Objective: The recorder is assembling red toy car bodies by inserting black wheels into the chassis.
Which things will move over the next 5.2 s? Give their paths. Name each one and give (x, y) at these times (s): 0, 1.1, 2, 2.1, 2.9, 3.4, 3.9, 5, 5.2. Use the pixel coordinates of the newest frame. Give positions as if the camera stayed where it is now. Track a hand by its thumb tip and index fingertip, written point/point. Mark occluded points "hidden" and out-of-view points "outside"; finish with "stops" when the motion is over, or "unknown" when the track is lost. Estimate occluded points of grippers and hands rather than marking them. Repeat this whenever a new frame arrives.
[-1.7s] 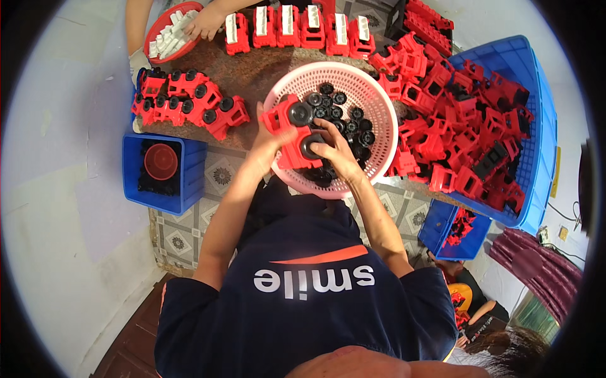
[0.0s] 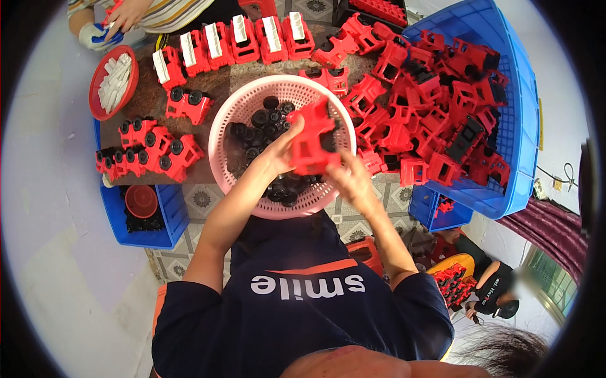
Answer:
red toy car body: (313, 137) (249, 172) (277, 204) (268, 205) (225, 166) (239, 157) (244, 180) (229, 192) (237, 190)
black toy wheel: hidden (317, 116) (295, 184) (287, 187) (219, 141) (248, 129) (252, 154) hidden hidden
black toy wheel: hidden hidden hidden hidden (287, 123) (265, 163) (269, 186) hidden hidden
black toy wheel: hidden hidden hidden hidden hidden hidden hidden (287, 127) (256, 171)
left hand: (297, 119)/(319, 124) (251, 149)/(236, 138) (273, 195)/(275, 159) (273, 199)/(273, 161) (221, 150)/(219, 140) (248, 137)/(237, 121) (262, 189)/(238, 149) (231, 173)/(215, 161) (244, 173)/(228, 156)
right hand: (329, 177)/(332, 158) (309, 125)/(322, 116) (283, 198)/(293, 168) (279, 198)/(288, 172) (284, 123)/(292, 118) (274, 167)/(277, 154) (268, 190)/(269, 156) (286, 124)/(292, 113) (264, 163)/(265, 152)

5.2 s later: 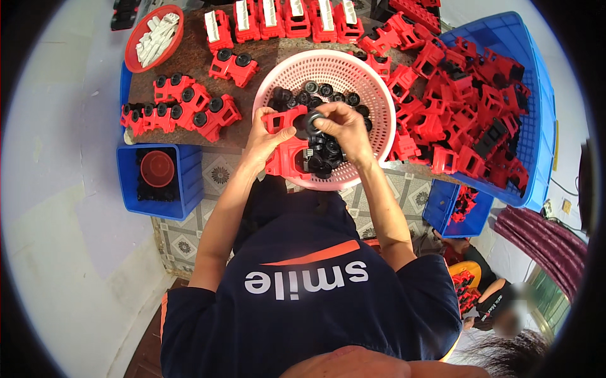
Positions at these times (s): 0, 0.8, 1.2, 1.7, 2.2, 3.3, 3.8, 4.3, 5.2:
red toy car body: (285, 144) (274, 158) (269, 126) (280, 126) (190, 93) (210, 82) stops
red toy car body: (401, 82) (401, 82) (401, 82) (401, 82) (401, 82) (297, 138) (280, 133) (289, 143) (287, 174)
black toy wheel: (313, 123) (281, 135) (273, 104) (288, 107) (188, 77) (203, 69) stops
black toy wheel: hidden (311, 88) (317, 109) (303, 139) (209, 87) (217, 78) stops
black toy wheel: hidden hidden hidden hidden hidden hidden (332, 96) (311, 138) (305, 163)
left hand: (294, 128)/(276, 113) (274, 143)/(261, 133) (270, 109)/(249, 104) (288, 131)/(258, 102) (213, 90)/(177, 98) (312, 128)/(304, 110) (285, 122)/(269, 109) (301, 139)/(275, 109) (301, 166)/(284, 135)
right hand: (316, 121)/(318, 112) (313, 94)/(312, 81) (318, 107)/(325, 101) (301, 138)/(302, 118) (324, 116)/(330, 104) (331, 102)/(330, 98) (334, 94)/(331, 87) (309, 138)/(318, 130) (305, 160)/(304, 136)

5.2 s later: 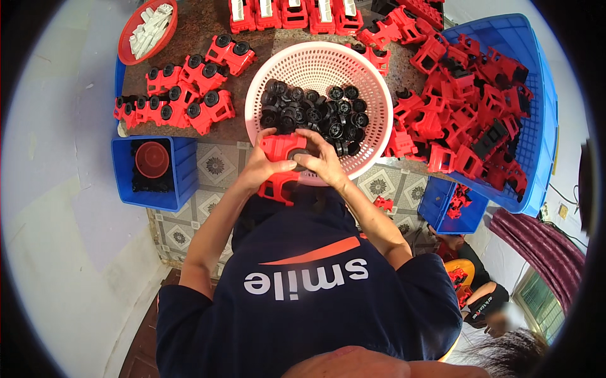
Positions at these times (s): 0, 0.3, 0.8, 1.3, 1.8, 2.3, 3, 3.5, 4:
red toy car body: (279, 168) (266, 159) (265, 116) (278, 124) (270, 133) (271, 148) (279, 158) (267, 131) (270, 114)
black toy wheel: (297, 159) (275, 140) (274, 93) (286, 102) hidden hidden hidden hidden hidden
black toy wheel: hidden (294, 91) (306, 121) (301, 133) hidden hidden hidden hidden hidden
black toy wheel: hidden hidden hidden hidden hidden (315, 97) (298, 146) (271, 110) (276, 94)
black toy wheel: hidden hidden hidden hidden hidden hidden hidden (311, 88) (296, 122)
left hand: (293, 162)/(276, 129) (273, 147)/(255, 130) (271, 102)/(247, 94) (295, 135)/(269, 104) (228, 153)/(241, 104) (264, 139)/(264, 118) (290, 148)/(275, 126) (267, 118)/(246, 113) (272, 99)/(248, 95)
right hand: (297, 156)/(297, 131) (288, 98)/(296, 86) (308, 118)/(306, 106) (301, 131)/(296, 115) (299, 168)/(292, 123) (315, 98)/(328, 93) (301, 148)/(299, 115) (302, 88)/(320, 78) (301, 117)/(298, 108)

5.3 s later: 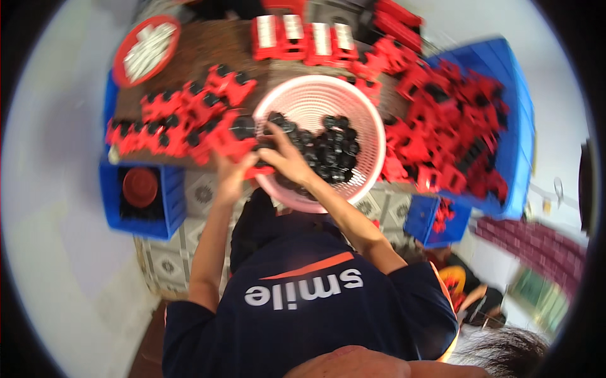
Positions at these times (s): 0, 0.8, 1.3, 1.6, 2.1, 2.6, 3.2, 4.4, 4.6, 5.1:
red toy car body: (237, 144) (196, 115) stops
red toy car body: (365, 88) (387, 99) (291, 134) (293, 141) (300, 160) (290, 196) (282, 148) (304, 169) (300, 165) (269, 217)
black toy wheel: (243, 128) (186, 100) stops
black toy wheel: (264, 151) (204, 109) stops
black toy wheel: hidden hidden hidden (336, 116) (317, 145) (302, 184) (288, 126) (309, 151) (305, 148) hidden
black toy wheel: hidden hidden hidden hidden hidden hidden (329, 135) (319, 188) (316, 183) hidden
left hand: (253, 151)/(218, 132) (222, 107)/(188, 114) (275, 135)/(266, 123) (265, 134)/(263, 123) (289, 136)/(294, 127) (302, 188)/(290, 168) (287, 133)/(265, 117) (320, 183)/(292, 142) (321, 179)/(279, 136) (269, 184)/(282, 179)
right hand: (266, 154)/(267, 130) (390, 108)/(400, 95) (318, 112)/(332, 109) (324, 121)/(335, 113) (318, 144)/(324, 136) (308, 169)/(304, 156) (335, 133)/(334, 126) (322, 184)/(316, 150) (316, 188)/(307, 153) (310, 228)/(288, 214)

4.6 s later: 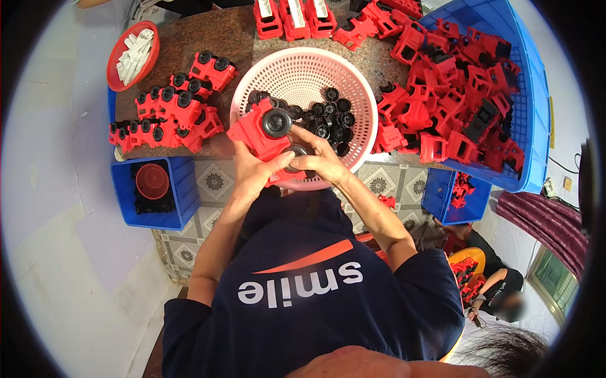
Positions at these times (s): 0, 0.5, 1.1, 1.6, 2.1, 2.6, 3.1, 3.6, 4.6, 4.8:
red toy car body: (267, 140) (245, 197) (264, 150) (264, 144) (267, 141) (266, 165) (255, 144) (261, 123) (148, 137) (147, 125)
black toy wheel: hidden hidden hidden hidden (290, 117) (283, 152) (259, 125) (264, 102) (130, 126) hidden
black toy wheel: hidden hidden hidden hidden hidden hidden hidden (304, 121) (150, 125) hidden
left hand: (292, 153)/(249, 113) (243, 163)/(265, 157) (261, 133)/(250, 120) (260, 124)/(249, 117) (265, 119)/(264, 108) (274, 152)/(261, 132) (254, 129)/(248, 119) (257, 107)/(241, 102) (145, 127)/(130, 135) (132, 119)/(140, 113)
right hand: (293, 163)/(284, 127) (289, 206)/(259, 192) (315, 104)/(318, 96) (311, 119)/(314, 109) (300, 125)/(298, 118) (286, 150)/(284, 125) (300, 92)/(291, 84) (301, 113)/(304, 109) (293, 131)/(296, 119) (365, 104)/(368, 97)

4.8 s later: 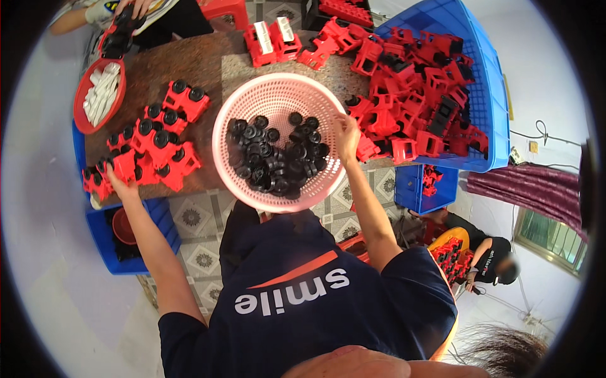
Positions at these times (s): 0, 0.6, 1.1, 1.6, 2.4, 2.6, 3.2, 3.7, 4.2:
red toy car body: (318, 52) (325, 55) (283, 147) (230, 185) (269, 177) (263, 197) (236, 205) (226, 169) (248, 159)
black toy wheel: hidden hidden hidden (256, 129) (284, 162) (282, 183) (234, 188) (222, 148) (247, 135)
black toy wheel: hidden hidden hidden hidden hidden hidden (237, 131) (263, 141) (274, 163)
left hand: (107, 163)/(114, 155) (101, 155)/(112, 161) (300, 177)/(256, 132) (211, 205)/(229, 162) (255, 179)/(255, 151) (268, 195)/(243, 157) (238, 194)/(208, 184) (221, 154)/(199, 154) (248, 141)/(221, 135)
right hand: (337, 121)/(339, 114) (314, 66)/(325, 54) (294, 155)/(298, 157) (266, 133)/(256, 119) (282, 161)/(289, 134) (268, 194)/(266, 158) (239, 134)/(241, 126) (264, 137)/(265, 133) (274, 162)/(278, 152)

